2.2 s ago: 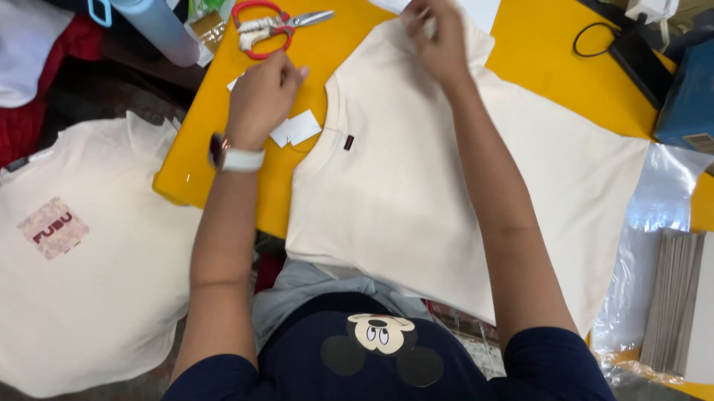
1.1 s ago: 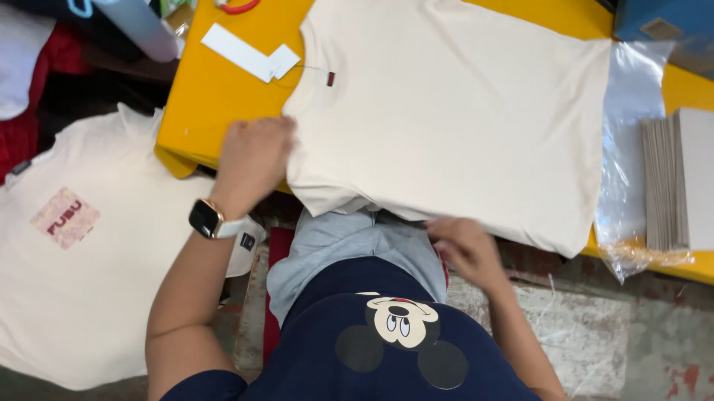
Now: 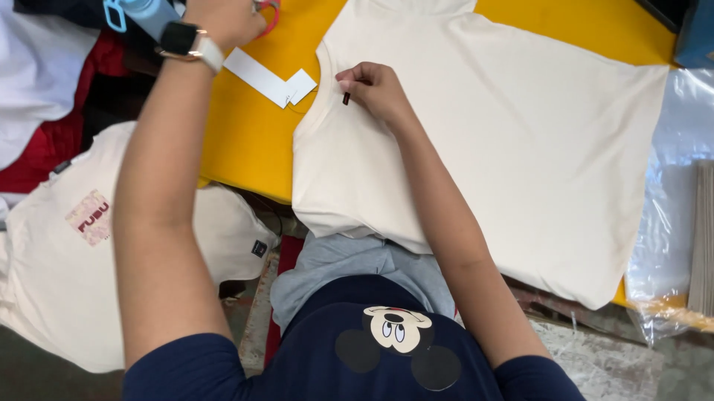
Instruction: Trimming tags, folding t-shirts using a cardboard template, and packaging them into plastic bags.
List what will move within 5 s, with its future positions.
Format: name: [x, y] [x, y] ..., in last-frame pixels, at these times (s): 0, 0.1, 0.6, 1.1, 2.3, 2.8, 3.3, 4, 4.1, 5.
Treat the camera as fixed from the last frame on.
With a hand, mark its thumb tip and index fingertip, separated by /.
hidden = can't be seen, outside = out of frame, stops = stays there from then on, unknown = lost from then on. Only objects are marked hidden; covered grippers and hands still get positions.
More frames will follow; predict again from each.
cream t-shirt with hang tags: [474, 145] [474, 145] [474, 145] [474, 145] [474, 145] [474, 145] [446, 148] [464, 144] [464, 144] [480, 143]
red-handled scissors: [266, 16] [266, 39] [303, 83] outside outside stops
grey cardboard template sheet: outside outside outside outside [412, 160] [401, 127] [395, 124] [396, 125] [378, 118] [359, 110]
left hand: [257, 38]/[251, 18] [260, 53]/[257, 36] [281, 81]/[284, 73] outside [330, 186]/[322, 158] [313, 146]/[324, 127] [294, 205]/[296, 177] [318, 174]/[301, 143] [331, 151]/[308, 110] [345, 244]/[347, 213]
right hand: [342, 85]/[344, 87] [342, 84]/[346, 89] [342, 79]/[349, 79] [474, 345]/[482, 345] [458, 150]/[470, 112] [430, 103]/[432, 70] [314, 139]/[295, 145] [432, 85]/[440, 69] [417, 79]/[426, 59] [359, 167]/[342, 118]

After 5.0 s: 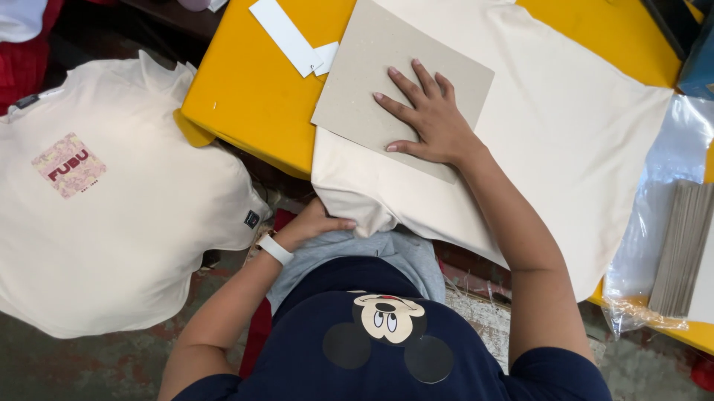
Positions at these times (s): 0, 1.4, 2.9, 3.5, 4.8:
cream t-shirt with hang tags: [496, 139] [512, 129] [485, 119] [497, 113] [502, 110]
grey cardboard template sheet: [402, 89] [421, 57] stops
left hand: [355, 225]/[356, 194] [405, 60]/[373, 72] [402, 49]/[389, 57] [388, 56]/[376, 66] [385, 61]/[398, 32]
right hand: [387, 149]/[375, 94] [441, 148]/[422, 122] [640, 203]/[640, 214] [437, 120]/[428, 113] outside

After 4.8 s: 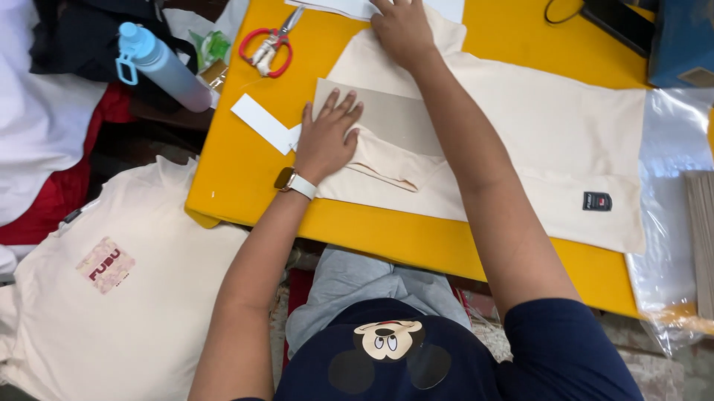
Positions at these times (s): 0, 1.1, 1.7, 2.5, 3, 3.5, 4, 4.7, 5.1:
cream t-shirt with hang tags: [480, 145] [485, 164] [481, 169] [482, 167] [472, 167] [461, 159] [465, 160] [455, 158] [464, 164]
left hand: [356, 131]/[362, 104] [347, 122]/[353, 108] [333, 116]/[343, 109] [337, 129]/[339, 101] [345, 122]/[359, 79] [368, 123]/[357, 88] [367, 123]/[358, 88] [367, 121]/[361, 88] [364, 123]/[364, 91]
right hand: [377, 25]/[376, 24] [371, 154]/[371, 123] [363, 199]/[376, 193] [357, 179]/[363, 167] [353, 181]/[362, 176] [540, 106]/[511, 83] [699, 158]/[697, 156] [652, 138]/[648, 142] [633, 187]/[649, 161]

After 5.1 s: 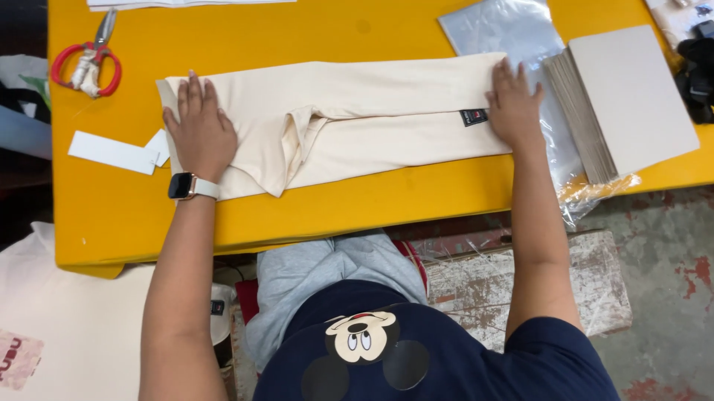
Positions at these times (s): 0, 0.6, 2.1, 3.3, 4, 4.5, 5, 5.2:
cream t-shirt with hang tags: [340, 123] [348, 124] [349, 123] [230, 140] [329, 132] [328, 127] [320, 124] [317, 125]
left hand: [220, 115]/[207, 81] [214, 124]/[212, 85] [237, 119]/[211, 89] [185, 113]/[170, 91] [229, 71]/[236, 66] [265, 96]/[247, 107] [238, 88]/[216, 66] [234, 90]/[220, 95]
right hand: [493, 92]/[498, 64] [290, 87]/[292, 72] [313, 64]/[324, 70] [244, 66]/[252, 67] [414, 156]/[416, 157] [343, 60]/[351, 55] [338, 46]/[350, 37] [343, 38]/[354, 47]

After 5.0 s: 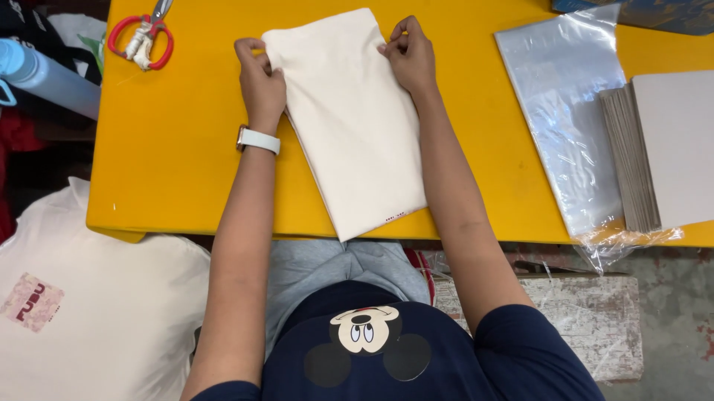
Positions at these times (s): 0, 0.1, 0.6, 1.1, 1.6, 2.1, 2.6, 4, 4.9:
cream t-shirt with hang tags: [351, 123] [349, 123] [349, 127] [357, 48] [395, 119] [395, 116] [394, 106] [387, 111] [391, 121]
left hand: [277, 75]/[259, 50] [272, 76]/[258, 79] [277, 82]/[269, 86] [338, 92]/[318, 90] [369, 202]/[391, 196] [403, 152]/[401, 148] [400, 158]/[397, 159] [451, 149]/[445, 146] [356, 188]/[361, 190]
right hand: [383, 46]/[398, 38] [390, 39]/[400, 49] [385, 57]/[394, 63] [489, 64]/[503, 57] [431, 203]/[434, 193] [402, 201]/[412, 189] [374, 156]/[379, 147] [469, 153]/[473, 144] [362, 170]/[371, 161]

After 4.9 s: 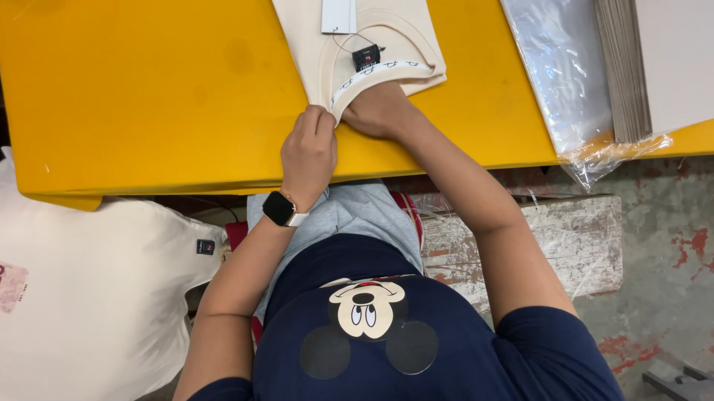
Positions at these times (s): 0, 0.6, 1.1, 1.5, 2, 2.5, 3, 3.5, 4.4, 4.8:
cream t-shirt with hang tags: [357, 39] [355, 46] [354, 44] [351, 27] [355, 12] [412, 94] [443, 95] [443, 95] [473, 71] [467, 61]
white creased paper sheet: hidden hidden hidden hidden outside outside outside outside [272, 21] [276, 10]
left hand: [325, 125]/[330, 126] [323, 153]/[333, 132] [317, 145]/[312, 123] [339, 123]/[339, 98] [357, 104]/[389, 61] [448, 172]/[454, 146] outside outside [333, 85]/[336, 49] [297, 54]/[265, 9]
right hand: [330, 105]/[341, 95] [441, 90]/[447, 90] [442, 91]/[455, 69] [440, 91]/[444, 73] [441, 99]/[436, 97] [458, 125]/[436, 127] [476, 134]/[494, 122] [479, 134]/[487, 124] [525, 103]/[513, 88] [512, 96]/[512, 76]

